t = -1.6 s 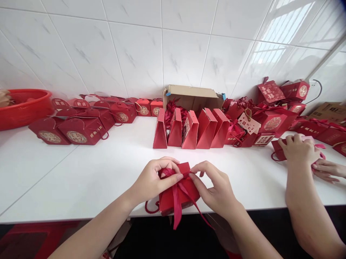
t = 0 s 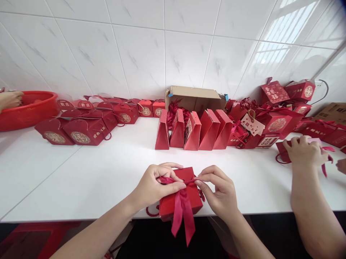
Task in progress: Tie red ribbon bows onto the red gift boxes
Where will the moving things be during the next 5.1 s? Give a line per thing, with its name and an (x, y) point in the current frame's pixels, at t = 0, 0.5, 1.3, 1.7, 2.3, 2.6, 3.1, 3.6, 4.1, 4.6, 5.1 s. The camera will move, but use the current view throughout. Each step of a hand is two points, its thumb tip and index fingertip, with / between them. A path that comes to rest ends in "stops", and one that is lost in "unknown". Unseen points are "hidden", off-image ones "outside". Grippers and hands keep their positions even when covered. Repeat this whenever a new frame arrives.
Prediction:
red gift box with ribbon bow: (180, 194) (180, 194) (181, 194) (175, 188) (136, 160) (121, 149) stops
row of tapered red gift bags: (193, 131) (193, 131) (193, 131) (193, 131) (192, 130) (193, 131) (192, 132) (196, 150) (193, 151) (227, 162) (258, 164)
left hand: (186, 185)/(179, 191) (185, 186)/(174, 191) (167, 168)/(175, 167) (166, 212)/(161, 164) unknown
right hand: (199, 179)/(195, 181) (200, 179)/(197, 183) (189, 219)/(196, 163) (188, 227)/(196, 159) (222, 138)/(222, 136) (225, 140)/(223, 137) (227, 144)/(223, 140) (234, 163)/(232, 158) (234, 164)/(230, 158) (266, 175)/(262, 170) (221, 220)/(213, 209)

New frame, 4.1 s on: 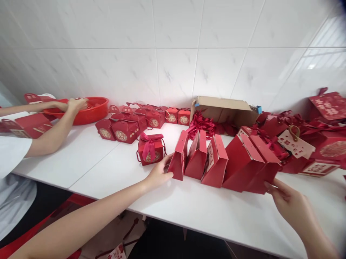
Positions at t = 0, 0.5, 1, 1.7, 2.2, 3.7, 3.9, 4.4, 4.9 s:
row of tapered red gift bags: (219, 162) (259, 182) (306, 193) (320, 193) outside hidden hidden hidden hidden
long red ribbon: hidden hidden (218, 152) (218, 152) (218, 152) (274, 169) (273, 169) (180, 144) (181, 148)
left hand: (174, 174)/(178, 154) (198, 196)/(199, 169) (231, 224)/(228, 182) (210, 217)/(213, 194) stops
right hand: (268, 186)/(262, 178) (317, 211)/(310, 203) (249, 246)/(241, 230) (229, 193)/(248, 181) unknown

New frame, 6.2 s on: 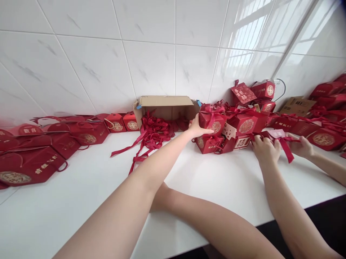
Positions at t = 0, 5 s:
red gift box with ribbon bow: (212, 121) (217, 127)
left hand: (216, 128)/(202, 110) (98, 133)/(98, 130)
right hand: (222, 152)/(217, 153) (144, 152)/(147, 156)

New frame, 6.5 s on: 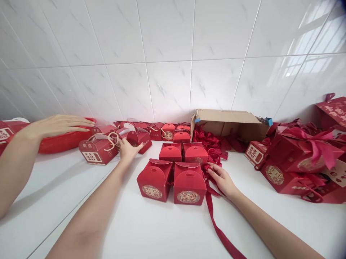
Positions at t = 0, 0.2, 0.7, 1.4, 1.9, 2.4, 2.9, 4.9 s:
dark red box with gold emblem: (139, 140) (146, 141) (160, 138) (164, 138) stops
red double-happiness box with white flaps: (121, 135) (121, 135) (121, 135) (128, 134) (152, 136) (139, 145) stops
left hand: (143, 143)/(128, 137) (147, 142)/(130, 133) (156, 143)/(153, 134) (125, 137)/(121, 133) (155, 142)/(152, 140) (133, 122)/(130, 119) (138, 120)/(136, 119) (144, 149)/(136, 139)

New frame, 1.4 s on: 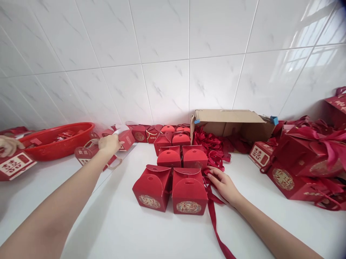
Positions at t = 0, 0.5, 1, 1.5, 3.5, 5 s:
red double-happiness box with white flaps: (124, 139) (149, 140) (135, 149) stops
left hand: (122, 141)/(118, 138) (154, 146)/(151, 144) (131, 126)/(128, 123) (136, 123)/(134, 122) (141, 155)/(133, 144) (106, 138)/(94, 137)

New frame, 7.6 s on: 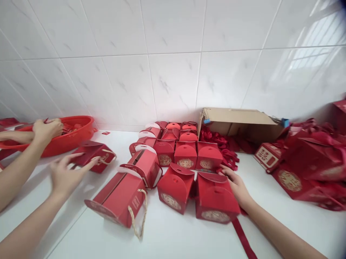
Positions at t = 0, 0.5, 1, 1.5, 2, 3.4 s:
red petal-top box with gold emblem: (176, 187) (176, 187) (176, 187) (176, 187) (171, 190) (158, 194)
red petal-top box with gold emblem: (216, 197) (216, 197) (216, 197) (216, 197) (216, 197) (220, 207)
red petal-top box with rope handle: hidden hidden (143, 210) (153, 227) (150, 240) (148, 233)
right hand: (219, 173)/(218, 177) (223, 175)/(219, 177) (223, 176)/(219, 179) (239, 170)/(241, 173) (176, 204)/(185, 192) (224, 195)/(216, 185)

